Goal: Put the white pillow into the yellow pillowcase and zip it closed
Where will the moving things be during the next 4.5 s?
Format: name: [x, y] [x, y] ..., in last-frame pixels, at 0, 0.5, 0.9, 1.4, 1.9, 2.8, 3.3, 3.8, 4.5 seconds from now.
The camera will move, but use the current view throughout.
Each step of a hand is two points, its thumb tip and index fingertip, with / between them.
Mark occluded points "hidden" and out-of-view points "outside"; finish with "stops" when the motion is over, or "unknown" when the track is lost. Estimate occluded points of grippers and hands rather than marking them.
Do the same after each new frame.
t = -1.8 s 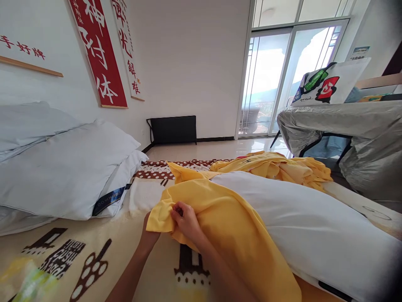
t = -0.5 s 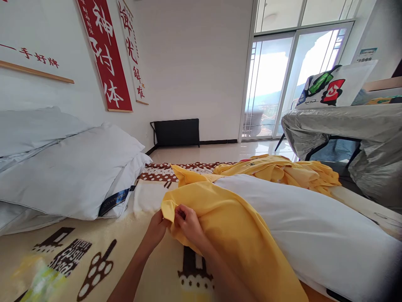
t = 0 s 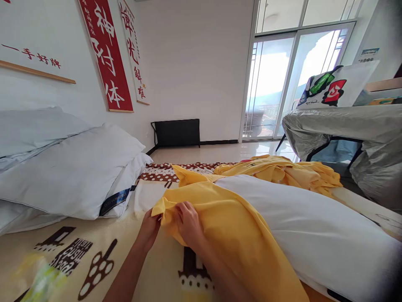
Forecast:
left hand: [166, 211]/[168, 206] [160, 206]/[166, 203] [167, 214]/[170, 214] [168, 214]/[171, 214] [156, 213]/[155, 211] [165, 216]/[170, 208] [174, 218]/[170, 211] [174, 212]/[177, 208] [177, 216]/[176, 203]
right hand: [179, 213]/[174, 211] [197, 200]/[194, 204] [197, 201]/[194, 205] [197, 201]/[194, 205] [200, 196]/[197, 198] [173, 218]/[175, 222] [174, 214]/[176, 218] [176, 211]/[176, 217] [179, 206]/[182, 213]

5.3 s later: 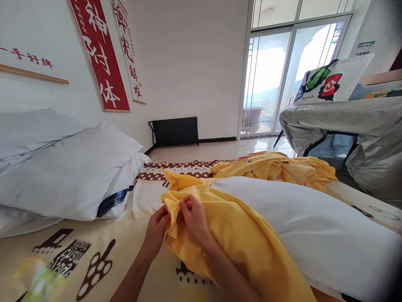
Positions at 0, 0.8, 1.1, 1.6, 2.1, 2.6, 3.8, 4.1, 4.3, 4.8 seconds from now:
yellow pillowcase: [229, 232] [229, 232] [229, 232] [228, 232] [229, 232] [229, 232] [227, 231] [224, 234] [221, 233] [203, 219]
left hand: [173, 214]/[177, 207] [171, 208]/[178, 208] [171, 212]/[175, 213] [161, 211]/[164, 214] [163, 211]/[165, 213] [169, 213]/[174, 209] [145, 209]/[147, 209] [144, 207]/[145, 205] [142, 205]/[142, 201] [138, 202]/[138, 198]
right hand: [178, 201]/[182, 206] [172, 212]/[179, 215] [178, 217]/[181, 216] [173, 216]/[177, 215] [166, 217]/[169, 213] [175, 212]/[172, 209] [169, 221]/[168, 224] [174, 228]/[170, 221] [188, 226]/[182, 224] [237, 250]/[228, 228]

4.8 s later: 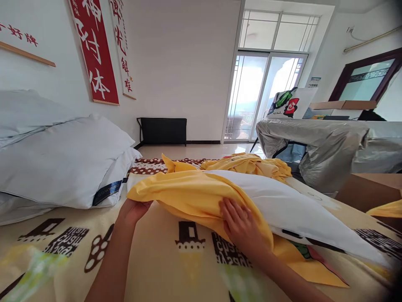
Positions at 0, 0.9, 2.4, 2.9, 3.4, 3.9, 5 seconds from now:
yellow pillowcase: [201, 198] [201, 215] [203, 200] [196, 212] [199, 210] [204, 210] [194, 221]
white pillow: [286, 210] [278, 203] [264, 203] [262, 206] [264, 205] [262, 206] [258, 203]
left hand: [143, 186]/[145, 182] [135, 214]/[136, 204] [170, 188]/[168, 184] [199, 224]/[198, 232] [205, 224]/[202, 231] [220, 230]/[216, 237] [152, 223]/[148, 221]
right hand: [225, 219]/[219, 204] [233, 208]/[227, 205] [234, 193]/[233, 194] [226, 204]/[225, 206] [231, 205]/[224, 202] [228, 197]/[224, 194] [213, 196]/[213, 199]

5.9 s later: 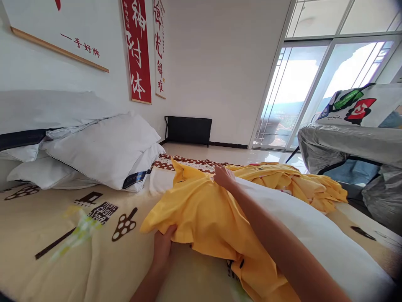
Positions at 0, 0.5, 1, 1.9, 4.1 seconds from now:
yellow pillowcase: [204, 216] [198, 214] [204, 218] [192, 220] [211, 270]
left hand: [176, 224]/[173, 219] [178, 224]/[175, 219] [176, 223]/[173, 217] [149, 213]/[149, 210] [93, 261]/[92, 252]
right hand: [214, 176]/[212, 175] [171, 191]/[170, 194] [171, 191]/[167, 191] [169, 188]/[165, 187] [254, 226]/[255, 224]

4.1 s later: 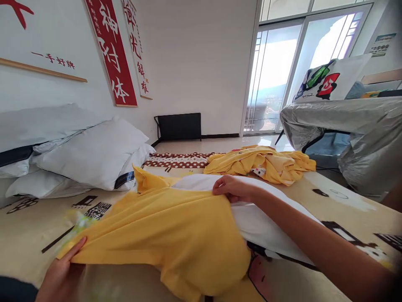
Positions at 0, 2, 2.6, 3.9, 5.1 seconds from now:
yellow pillowcase: [179, 233] [180, 190] [180, 191] [186, 200] [205, 157]
white pillow: [264, 216] hidden [290, 211] [275, 197] [275, 197]
left hand: [87, 241]/[86, 235] [177, 156]/[177, 150] [187, 141]/[185, 148] [204, 158]/[201, 166] [148, 129]/[148, 136]

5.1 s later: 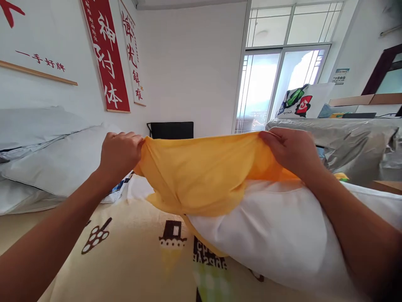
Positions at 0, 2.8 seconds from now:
yellow pillowcase: [198, 172] [167, 195]
left hand: [140, 141]/[139, 148] [146, 182]/[148, 180]
right hand: [250, 146]/[264, 158] [153, 173]/[160, 177]

